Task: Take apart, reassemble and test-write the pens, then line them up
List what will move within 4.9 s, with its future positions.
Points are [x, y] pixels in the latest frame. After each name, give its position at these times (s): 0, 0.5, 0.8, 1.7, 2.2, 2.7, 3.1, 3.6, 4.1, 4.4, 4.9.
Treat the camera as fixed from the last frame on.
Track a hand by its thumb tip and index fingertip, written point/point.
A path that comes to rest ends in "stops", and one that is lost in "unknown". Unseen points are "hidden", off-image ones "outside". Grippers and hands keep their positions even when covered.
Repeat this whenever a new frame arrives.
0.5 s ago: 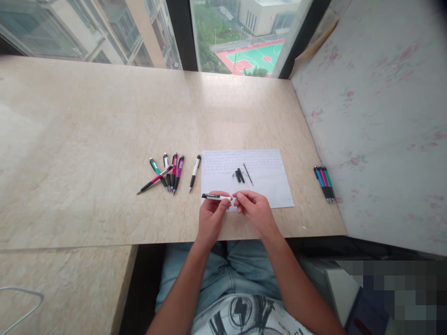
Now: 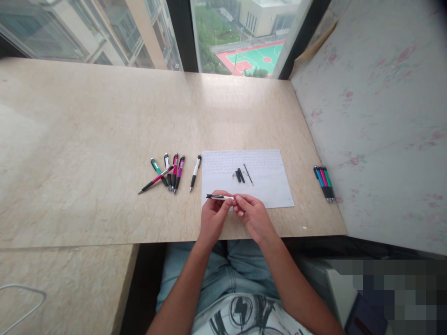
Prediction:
white pen barrel with black clip: [219, 197] [219, 197] [219, 198] [226, 202] [227, 196] [249, 184] [260, 176] stops
left hand: [231, 200]/[230, 197] [231, 200]/[229, 197] [230, 200]/[230, 198] [237, 203]/[234, 200] [237, 203]/[233, 204] [239, 203]/[236, 206] [238, 203]/[235, 206] [232, 203]/[236, 217] [229, 200]/[235, 211] stops
right hand: [236, 197]/[233, 198] [245, 190]/[244, 192] [257, 173]/[254, 177] [237, 200]/[233, 202] [240, 208]/[234, 206] [261, 194]/[259, 192] [266, 186]/[266, 187] [276, 198]/[281, 213] [278, 195]/[281, 210] stops

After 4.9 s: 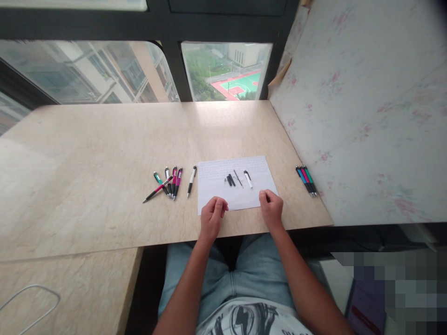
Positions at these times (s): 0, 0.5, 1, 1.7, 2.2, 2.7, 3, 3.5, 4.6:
white pen barrel with black clip: [248, 179] [248, 179] [248, 179] [248, 178] [247, 178] [225, 197] [221, 192] [218, 189] [218, 193]
left hand: [222, 200]/[227, 209] [224, 200]/[227, 209] [224, 202]/[229, 211] [234, 205]/[236, 215] [231, 203]/[235, 211] [230, 202]/[230, 204] [227, 196]/[229, 196] [221, 191]/[222, 190] [223, 196]/[225, 194]
right hand: [262, 192]/[267, 205] [260, 192]/[264, 205] [255, 196]/[260, 208] [253, 191]/[251, 189] [251, 189]/[253, 190] [234, 206]/[233, 206] [245, 190]/[242, 191] [245, 182]/[240, 180] [232, 197]/[229, 198]

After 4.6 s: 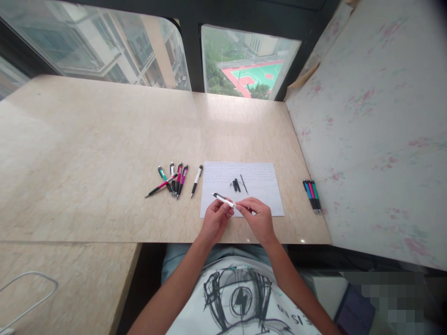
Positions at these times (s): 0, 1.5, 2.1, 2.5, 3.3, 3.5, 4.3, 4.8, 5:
thin ink refill: [244, 184] [244, 184] [244, 184] [244, 184] [244, 183] [245, 184] [252, 184] [253, 210] [250, 208]
right hand: [238, 206]/[234, 207] [237, 207]/[233, 206] [245, 199]/[241, 199] [245, 187]/[241, 185] [246, 188]/[245, 187] [249, 192]/[249, 194] [258, 193]/[257, 196] [264, 214]/[262, 214] [263, 213]/[261, 214]

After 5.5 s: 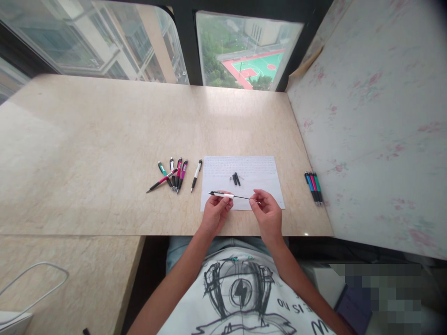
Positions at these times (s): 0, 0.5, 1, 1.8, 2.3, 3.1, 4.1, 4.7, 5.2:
narrow black pen tube: [237, 179] [237, 179] [237, 179] [237, 179] [237, 179] [237, 179] [237, 179] [250, 182] [260, 199]
small metal spring: [242, 178] [242, 178] [242, 178] [242, 178] [255, 194] [254, 198] hidden hidden hidden
right hand: [253, 200]/[255, 191] [249, 197]/[251, 191] [252, 190]/[247, 186] [243, 179]/[241, 179] [256, 194]/[256, 194] [259, 200]/[257, 200] [242, 188]/[241, 182] [258, 185]/[258, 184] [270, 202]/[268, 199]

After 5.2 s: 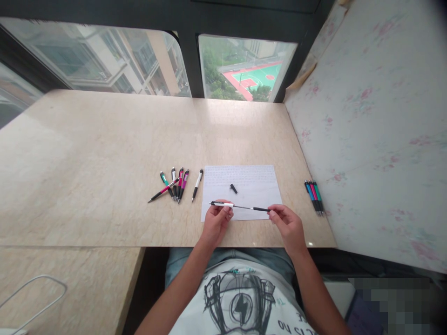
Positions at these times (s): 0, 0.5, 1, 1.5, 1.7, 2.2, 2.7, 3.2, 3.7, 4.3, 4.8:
narrow black pen tube: [261, 209] [260, 209] [256, 207] [244, 208] [240, 208] stops
right hand: [270, 212]/[269, 209] [270, 212]/[268, 210] [265, 211]/[262, 209] [254, 211]/[250, 210] [250, 211]/[247, 209] [250, 209]/[248, 213] [247, 211]/[247, 210] [247, 209]/[248, 216] [248, 207]/[250, 221] [247, 209]/[248, 215] [247, 208]/[248, 217]

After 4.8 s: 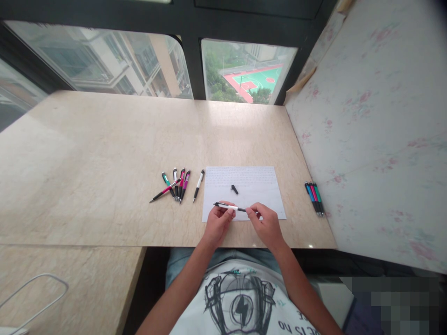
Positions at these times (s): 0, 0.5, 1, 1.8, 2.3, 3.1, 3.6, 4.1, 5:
black rubber grip sleeve: [235, 190] [235, 190] [235, 190] [236, 190] [255, 201] [257, 211] [255, 208] [253, 208] [241, 208]
right hand: [248, 208]/[249, 218] [250, 209]/[251, 222] [249, 207]/[252, 224] [236, 194]/[237, 192] [259, 204]/[259, 202] [264, 214]/[262, 212] [262, 211]/[259, 209] [260, 211]/[258, 209] [248, 212]/[245, 210]

